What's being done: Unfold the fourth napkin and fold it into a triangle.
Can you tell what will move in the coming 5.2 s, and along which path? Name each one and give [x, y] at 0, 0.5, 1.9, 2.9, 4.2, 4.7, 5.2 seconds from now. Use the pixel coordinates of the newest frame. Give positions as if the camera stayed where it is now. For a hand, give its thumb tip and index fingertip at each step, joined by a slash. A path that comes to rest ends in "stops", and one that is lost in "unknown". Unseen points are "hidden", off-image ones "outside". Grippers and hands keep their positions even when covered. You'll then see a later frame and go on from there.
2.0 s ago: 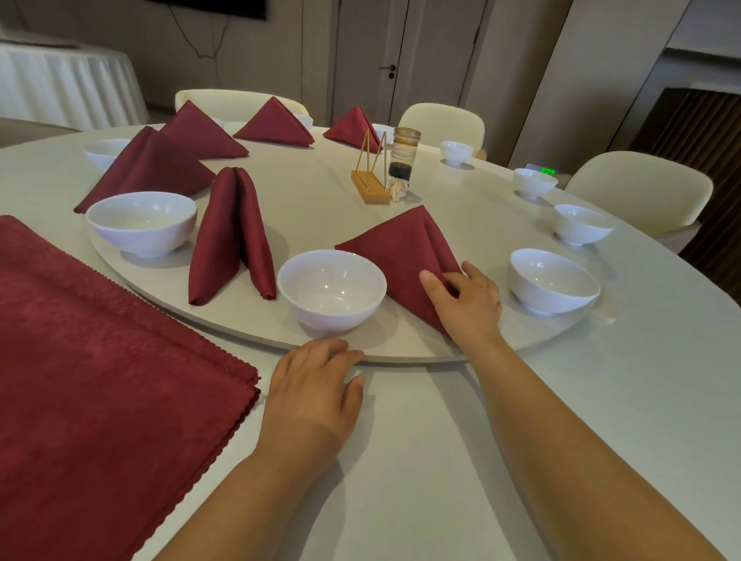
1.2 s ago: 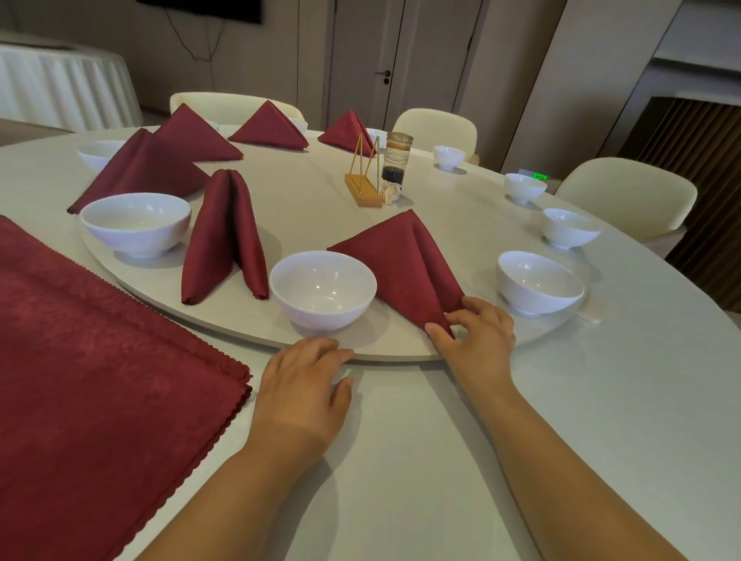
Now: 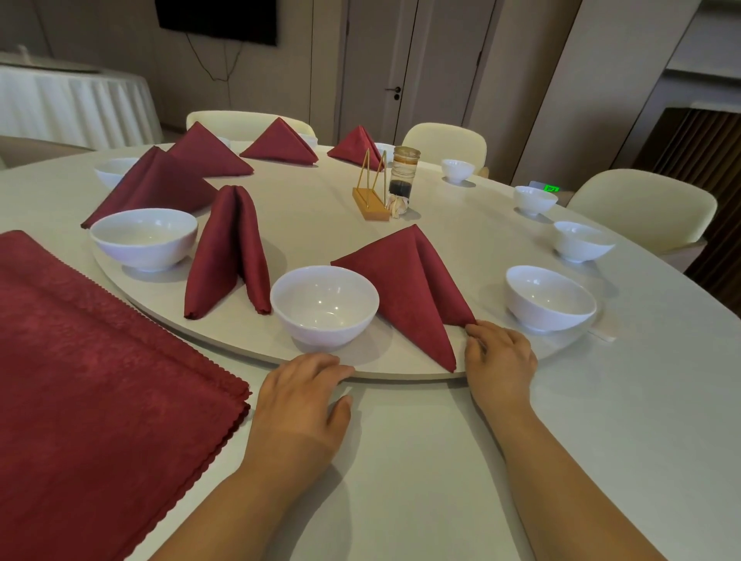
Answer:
red cloth napkin: [86, 399] [86, 399] outside outside outside hidden hidden
left hand: [344, 397]/[348, 383] [350, 422]/[355, 365] outside/[48, 523] outside outside unknown
right hand: [474, 338]/[463, 325] [463, 403]/[438, 388] [383, 471]/[379, 424] [384, 473]/[381, 429] [132, 479]/[148, 517] unknown

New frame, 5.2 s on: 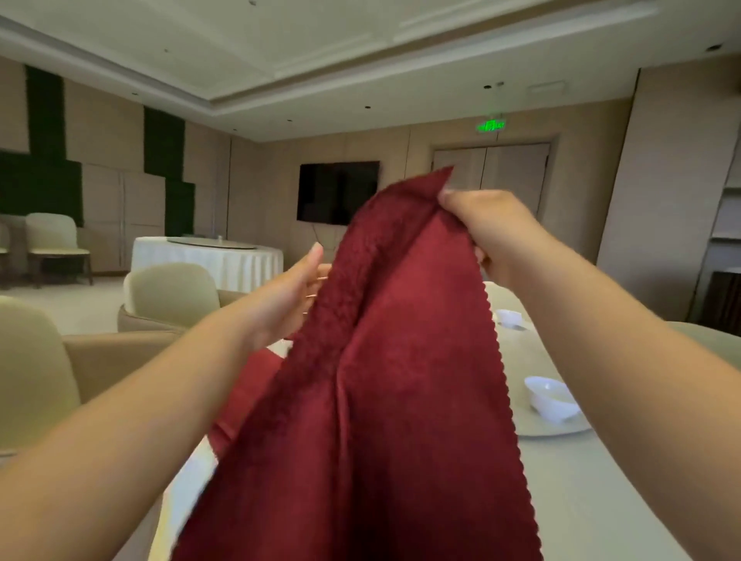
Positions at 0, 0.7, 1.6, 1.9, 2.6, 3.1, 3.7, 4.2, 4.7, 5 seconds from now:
red cloth napkin: [388, 393] [387, 428] [327, 452] [329, 450] [343, 454] [344, 459] [354, 480] [356, 471] [346, 467] [345, 469]
left hand: [326, 235]/[359, 272] [351, 349]/[357, 356] [332, 365]/[324, 380] [306, 363]/[296, 380] [346, 435]/[343, 416] [345, 444]/[343, 426] [355, 452]/[342, 427] [351, 453]/[342, 429] [353, 478]/[354, 479] outside/[371, 543]
right hand: [433, 193]/[450, 214] [438, 299]/[440, 311] [352, 485]/[338, 463] [411, 462]/[402, 471] [450, 450]/[437, 437] [384, 476]/[384, 437] [476, 456]/[475, 456] [385, 531]/[368, 482] [394, 510]/[398, 501] [394, 490]/[401, 490]

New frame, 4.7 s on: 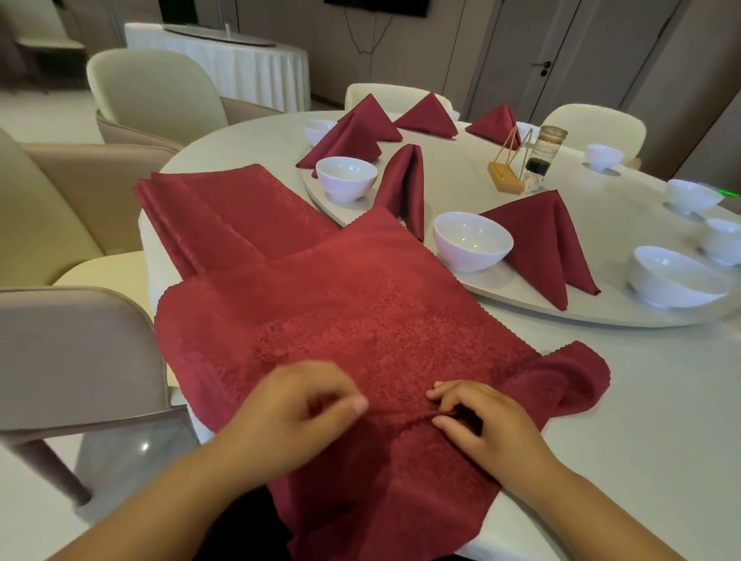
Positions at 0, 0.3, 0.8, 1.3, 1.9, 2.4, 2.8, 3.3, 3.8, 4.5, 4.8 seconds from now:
red cloth napkin: [365, 359] [363, 362] [366, 367] [371, 347] [387, 331] [386, 330] [379, 335] [384, 333] [395, 322] [383, 320] [379, 315]
left hand: [371, 399]/[373, 394] [404, 513]/[392, 456] [368, 492]/[353, 490] [273, 332]/[286, 342] [319, 297]/[301, 254] [280, 316]/[290, 293] [304, 244]/[318, 237] [311, 252]/[322, 247] [388, 361]/[372, 296] [375, 332]/[346, 356] [395, 345]/[360, 331]
right hand: [428, 423]/[435, 412] [429, 389]/[442, 401] [441, 380]/[452, 394] [441, 399]/[446, 383] [503, 332]/[506, 339] [505, 339]/[510, 345] [509, 326]/[511, 331] [515, 325]/[518, 330] [518, 322]/[518, 329] [512, 337]/[509, 336] [418, 383]/[415, 381]

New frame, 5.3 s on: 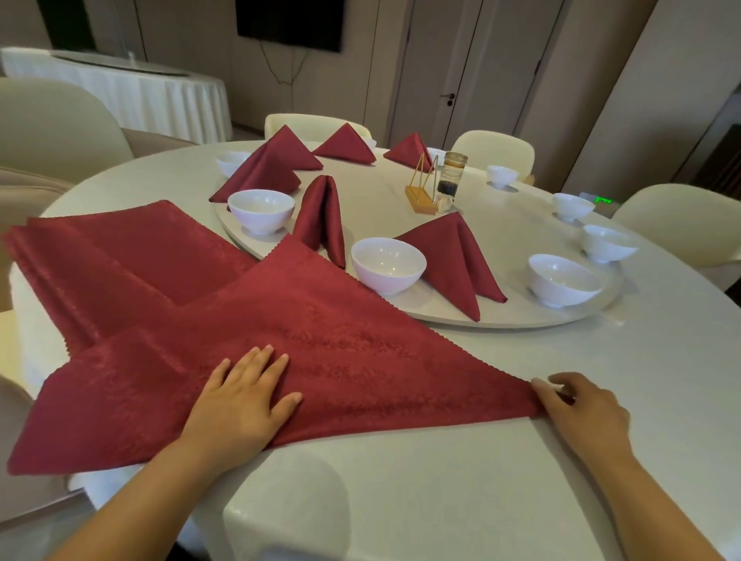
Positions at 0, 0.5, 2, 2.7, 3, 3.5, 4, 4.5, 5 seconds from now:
red cloth napkin: [295, 353] [338, 384] [318, 380] [284, 396] [305, 385] [357, 372] [363, 363] [363, 363] [352, 372]
left hand: [302, 380]/[272, 402] [335, 448]/[340, 357] [56, 430]/[101, 380] outside [103, 331]/[101, 324] [298, 268]/[289, 255] [298, 262]/[290, 245] [328, 359]/[319, 312] [283, 357]/[240, 311]
right hand: [523, 371]/[535, 380] [594, 411]/[606, 433] [334, 432]/[332, 371] [314, 416]/[316, 382] [350, 401]/[346, 374] [354, 393]/[346, 392] [344, 387]/[334, 362] [336, 411]/[315, 403] [341, 408]/[318, 405]

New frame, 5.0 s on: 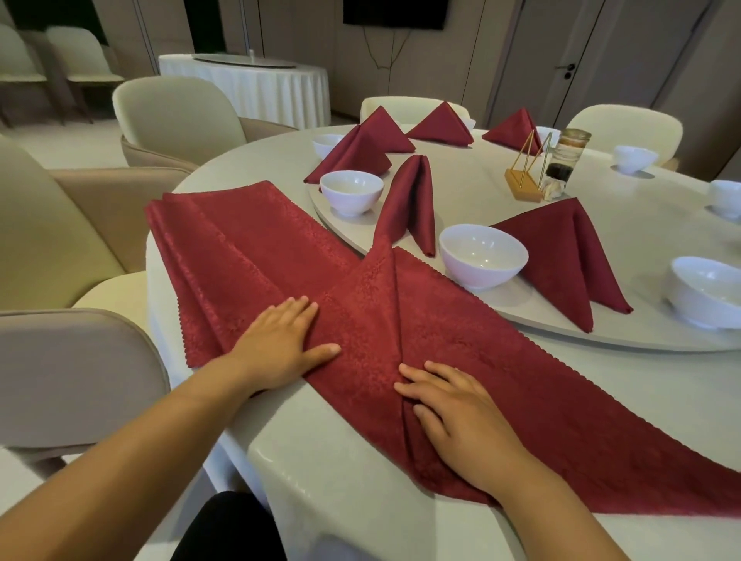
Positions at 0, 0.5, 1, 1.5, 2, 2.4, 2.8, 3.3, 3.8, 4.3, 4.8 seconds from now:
red cloth napkin: [428, 370] [422, 370] [419, 367] [442, 378] [434, 376] [444, 392] [401, 357] [387, 335] [385, 341] [394, 348] [390, 352]
left hand: [357, 343]/[321, 291] [398, 454]/[378, 404] [415, 469]/[372, 411] [417, 461]/[366, 404] [460, 517]/[429, 484] [430, 458]/[426, 450] [388, 398]/[402, 365] [403, 407]/[409, 358] [406, 447]/[412, 412] [326, 312]/[317, 304] [289, 319]/[286, 301]
right hand: [413, 407]/[388, 398] [431, 413]/[383, 371] [420, 457]/[405, 410] [681, 556]/[653, 422] outside outside [442, 240]/[455, 252] [400, 232]/[406, 237] [399, 212]/[406, 201] [478, 371]/[492, 352] [477, 359]/[496, 335]

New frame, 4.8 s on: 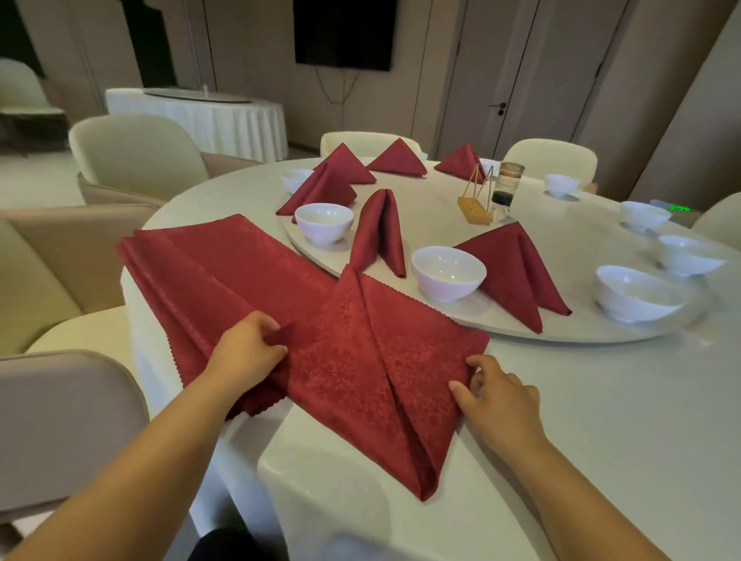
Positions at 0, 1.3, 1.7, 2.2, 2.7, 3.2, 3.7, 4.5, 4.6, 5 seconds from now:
red cloth napkin: [376, 364] [340, 397] [335, 392] [333, 384] [326, 386] [321, 388] [323, 386] [332, 391] stops
left hand: [280, 343]/[276, 327] [313, 305]/[293, 292] [299, 291]/[298, 298] [294, 292]/[294, 290] [431, 476]/[412, 473] [427, 480]/[410, 472] [425, 485]/[420, 474] [353, 421]/[334, 393] [349, 415]/[317, 407] [361, 429]/[321, 399]
right hand: [451, 363]/[465, 341] [414, 374]/[409, 353] [413, 371]/[408, 349] [408, 389]/[388, 342] [387, 385]/[388, 350] [406, 346]/[404, 320] [405, 376]/[392, 350] [407, 370]/[396, 349] [412, 365]/[402, 344] [354, 414]/[341, 412]

